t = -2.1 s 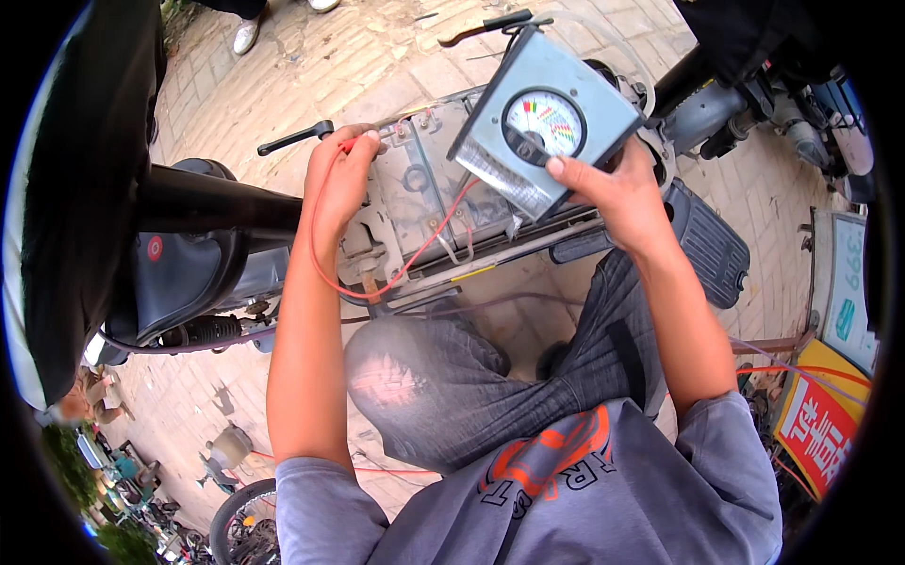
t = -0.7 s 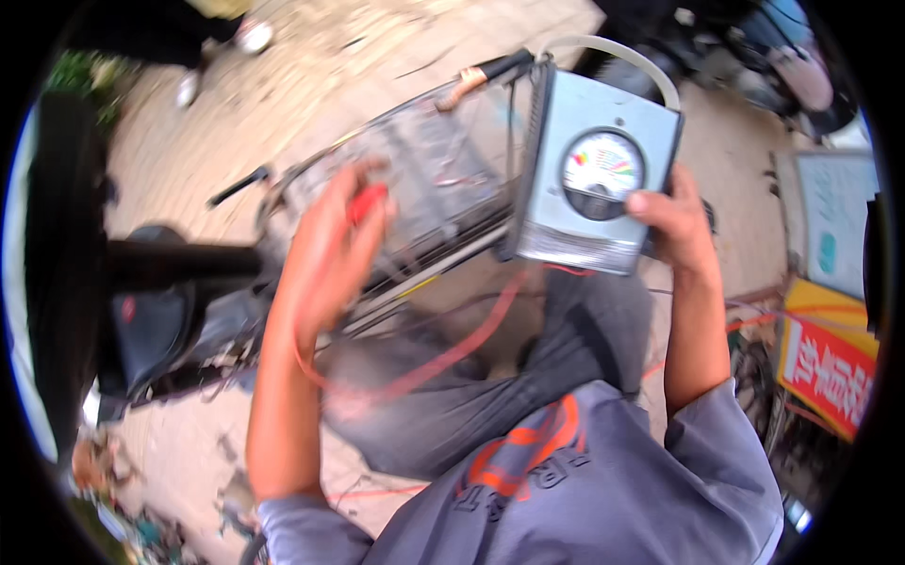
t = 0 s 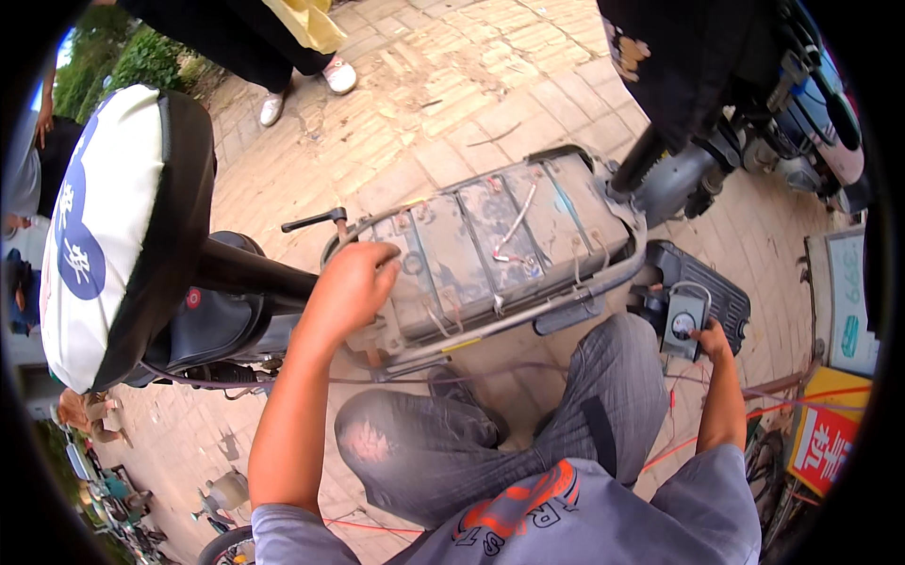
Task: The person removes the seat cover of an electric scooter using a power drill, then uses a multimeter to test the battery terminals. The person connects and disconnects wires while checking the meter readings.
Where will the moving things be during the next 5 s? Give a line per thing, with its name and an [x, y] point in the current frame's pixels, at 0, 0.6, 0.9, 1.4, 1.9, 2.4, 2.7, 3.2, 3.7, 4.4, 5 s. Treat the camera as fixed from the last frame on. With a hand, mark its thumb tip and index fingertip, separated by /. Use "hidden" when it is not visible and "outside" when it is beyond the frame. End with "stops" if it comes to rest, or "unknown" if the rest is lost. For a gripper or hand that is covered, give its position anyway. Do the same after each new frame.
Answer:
blue-grey analog battery tester with leads: [684, 322] [702, 329] stops
grey battery cable with white fuse holder: [403, 209] [426, 204] [423, 205] [420, 201] [424, 177] [449, 198] [451, 203] [455, 207] [453, 207] [454, 206] [446, 207]
small white fuse holder cap: hidden hidden hidden hidden [427, 176] [447, 198] [449, 204] [453, 206] [450, 206] [450, 203] hidden
left hand: [398, 272]/[397, 257] [407, 203]/[401, 207] [406, 204]/[401, 209] [407, 199]/[400, 204] [382, 177]/[377, 182] [436, 272]/[436, 257] [441, 298]/[440, 275] [446, 204]/[438, 199] [445, 203]/[440, 200] [444, 204]/[440, 198] [419, 197]/[418, 205]
right hand: [691, 334]/[694, 320] [591, 220]/[590, 192] [580, 222]/[576, 189] [586, 236]/[585, 209] [586, 236]/[586, 211] [580, 233]/[583, 207] [465, 224]/[476, 201] [456, 218]/[452, 206] [450, 214]/[453, 207] [450, 216]/[448, 206] [448, 211]/[446, 210]

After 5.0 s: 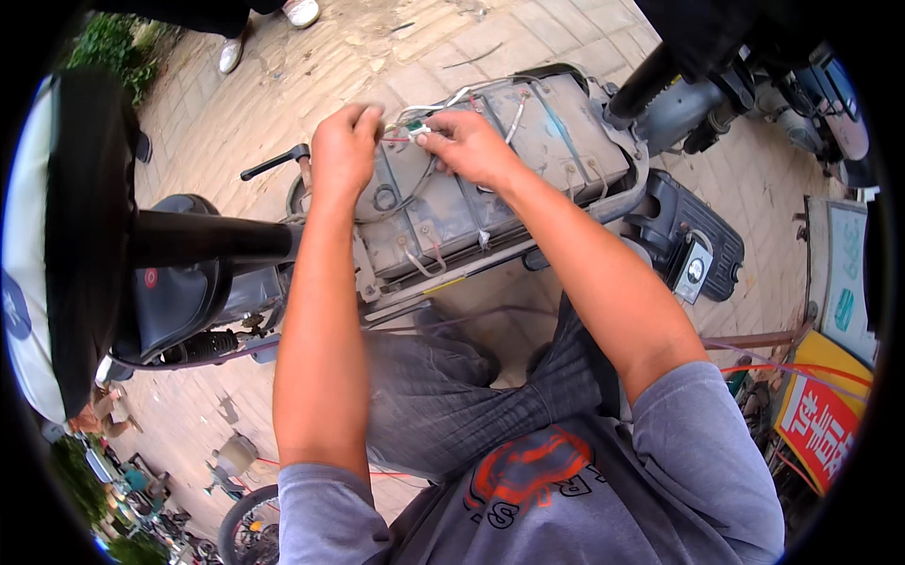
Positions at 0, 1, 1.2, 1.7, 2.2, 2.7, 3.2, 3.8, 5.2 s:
old green blade fuse: [414, 126] hidden hidden hidden outside hidden hidden hidden hidden
left hand: [386, 124]/[386, 133] [405, 116]/[428, 108] [404, 114]/[431, 109] [408, 125]/[433, 124] [407, 128]/[427, 126] [412, 126]/[424, 124] [423, 124]/[443, 119] [420, 118]/[436, 121] outside/[667, 504]
right hand: [420, 137]/[418, 136] [402, 117]/[424, 110] [406, 119]/[429, 113] [352, 16]/[378, 8] outside [436, 134]/[441, 127] [423, 132]/[439, 128] [452, 102]/[463, 109] unknown

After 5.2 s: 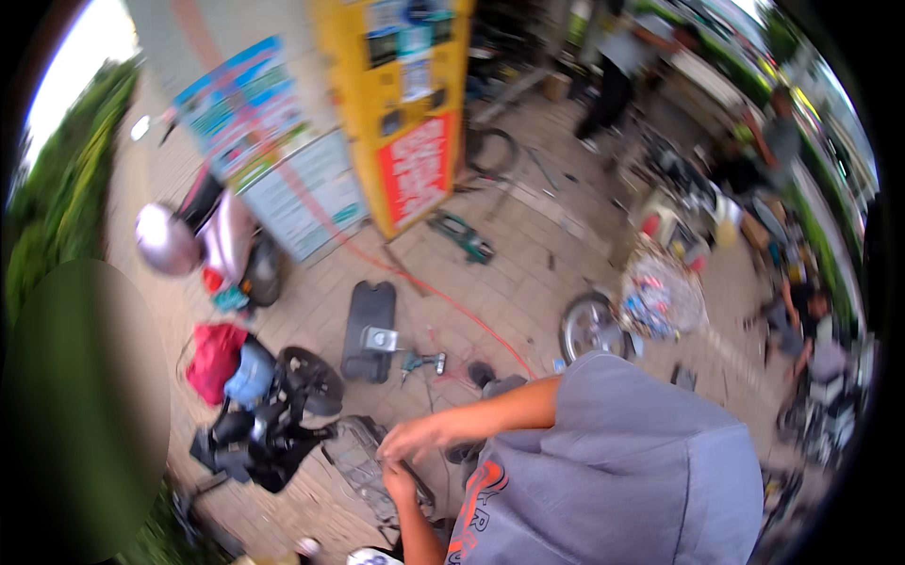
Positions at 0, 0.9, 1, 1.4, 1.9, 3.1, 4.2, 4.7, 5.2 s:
left hand: [404, 461]/[396, 461] [418, 334]/[418, 340] [422, 308]/[422, 314] [472, 196]/[470, 202] [511, 140]/[506, 144] [510, 83]/[507, 86] [508, 94]/[504, 98] [505, 77]/[504, 81] [529, 83]/[528, 88]
right hand: [386, 443]/[380, 449] [698, 166]/[691, 165] [698, 153]/[695, 154] [668, 123]/[673, 123] [642, 113]/[647, 114] [619, 133]/[621, 143] [568, 49]/[568, 52] [539, 8]/[538, 9] [486, 4]/[488, 4]

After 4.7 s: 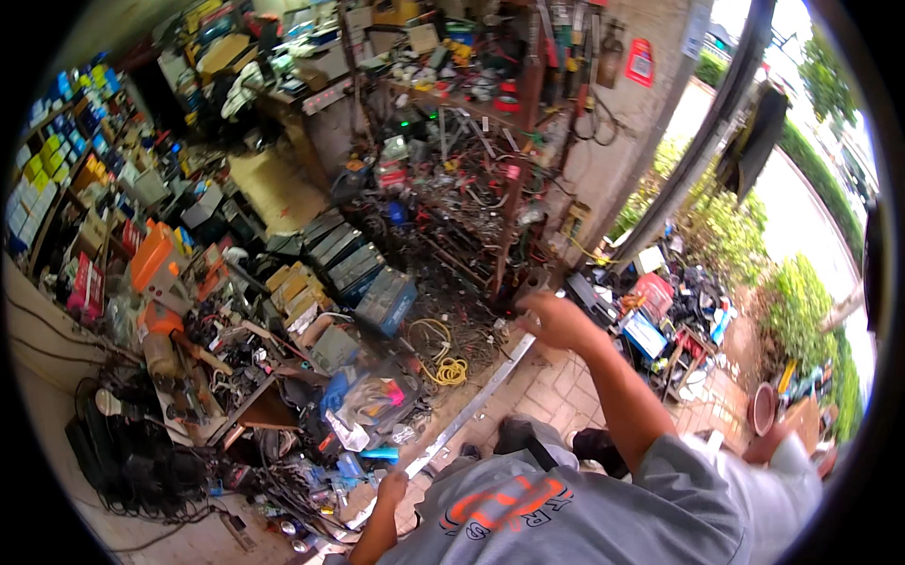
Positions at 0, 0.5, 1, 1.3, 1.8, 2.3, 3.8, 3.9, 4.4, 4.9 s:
small white fuse holder cap: hidden hidden hidden [372, 414] [407, 456] hidden hidden hidden hidden hidden
clear plastic fuse box: [394, 150] [394, 150] [371, 167] [372, 208] [382, 336] [367, 524] [344, 475] [349, 478] [360, 485] [360, 492]
new green blade fuse: hidden hidden hidden hidden hidden hidden [362, 457] [347, 415] [361, 445] [366, 448]
left hand: [404, 477]/[404, 480] [437, 527]/[437, 527] [460, 505]/[459, 507] [371, 404]/[362, 409] [402, 442]/[383, 447] [382, 524]/[358, 495] [346, 490]/[339, 448] [342, 496]/[338, 448] [368, 470]/[356, 440] [379, 461]/[357, 446]
right hand: [518, 324]/[518, 307] [403, 182]/[412, 175] [387, 167]/[407, 144] [418, 139]/[434, 132] [411, 329]/[399, 306] [425, 498]/[387, 474] [367, 451]/[363, 440] [351, 418]/[349, 409] [366, 443]/[353, 436] [368, 450]/[361, 440]

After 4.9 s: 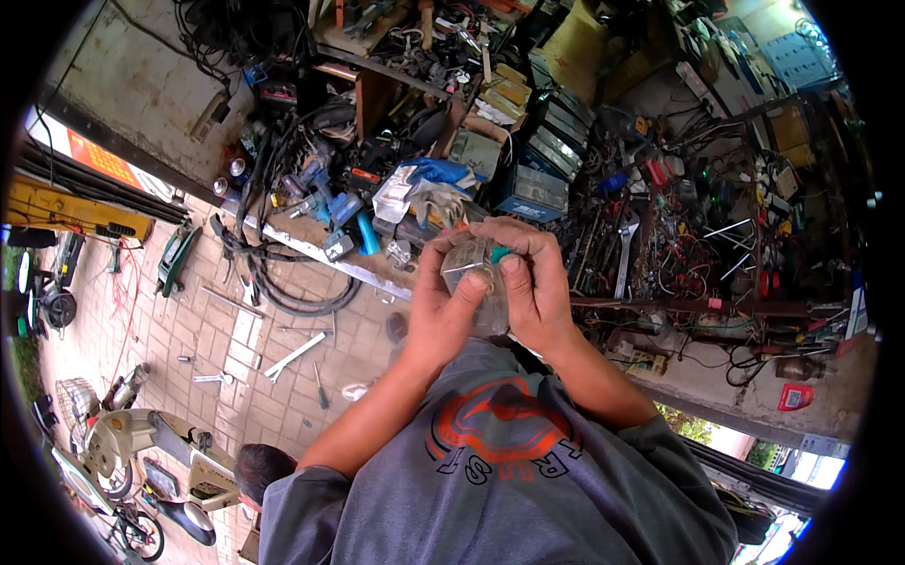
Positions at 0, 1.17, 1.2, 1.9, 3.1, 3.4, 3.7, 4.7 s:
small white fuse holder cap: hidden [548, 362] [549, 362] hidden [409, 363] hidden hidden hidden
clear plastic fuse box: [477, 282] [502, 328] [503, 330] [467, 287] hidden hidden hidden hidden
new green blade fuse: [499, 256] [530, 235] [528, 234] hidden hidden hidden hidden hidden
left hand: [484, 278]/[466, 235] [537, 359]/[506, 277] [540, 361]/[509, 279] [441, 294]/[471, 248] [451, 371]/[451, 355] [449, 371]/[443, 358] [407, 367]/[398, 347] [154, 391]/[152, 387]
right hand: [503, 261]/[505, 246] [536, 247]/[532, 238] [535, 244]/[532, 236] [498, 261]/[491, 271] [665, 148]/[664, 149] [614, 163]/[615, 162] [452, 272]/[446, 272] [156, 385]/[161, 383]

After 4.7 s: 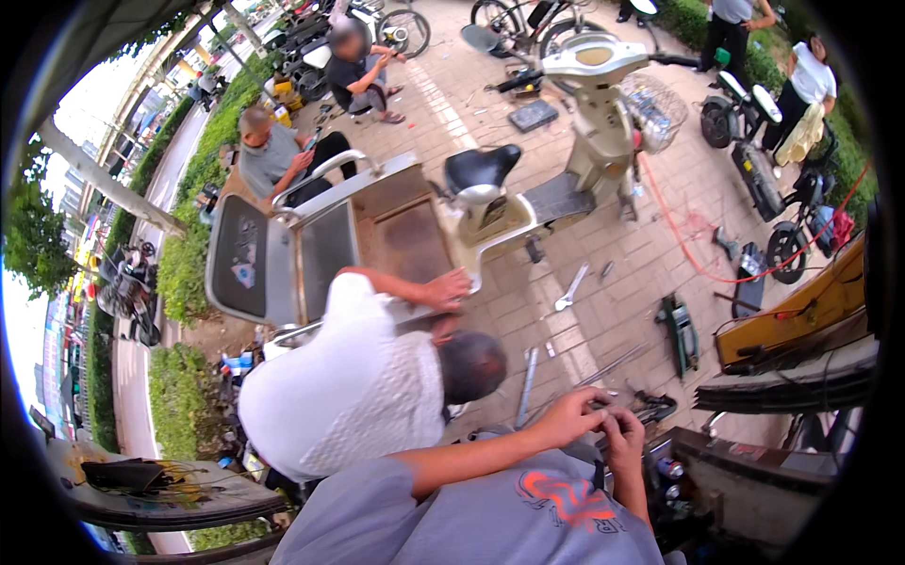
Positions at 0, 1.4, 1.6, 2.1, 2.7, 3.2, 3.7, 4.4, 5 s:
new green blade fuse: hidden [723, 146] [738, 128] [765, 117] [767, 165] [763, 173] stops
left hand: [601, 415]/[608, 405] [721, 146]/[719, 148] [734, 127]/[733, 129] [761, 116]/[761, 118] [755, 150]/[754, 151] [757, 170]/[762, 172] stops
right hand: [603, 417]/[601, 418] [726, 146]/[722, 147] [740, 127]/[737, 130] [766, 116]/[763, 118] [767, 163]/[767, 166] [763, 173]/[764, 174] stops

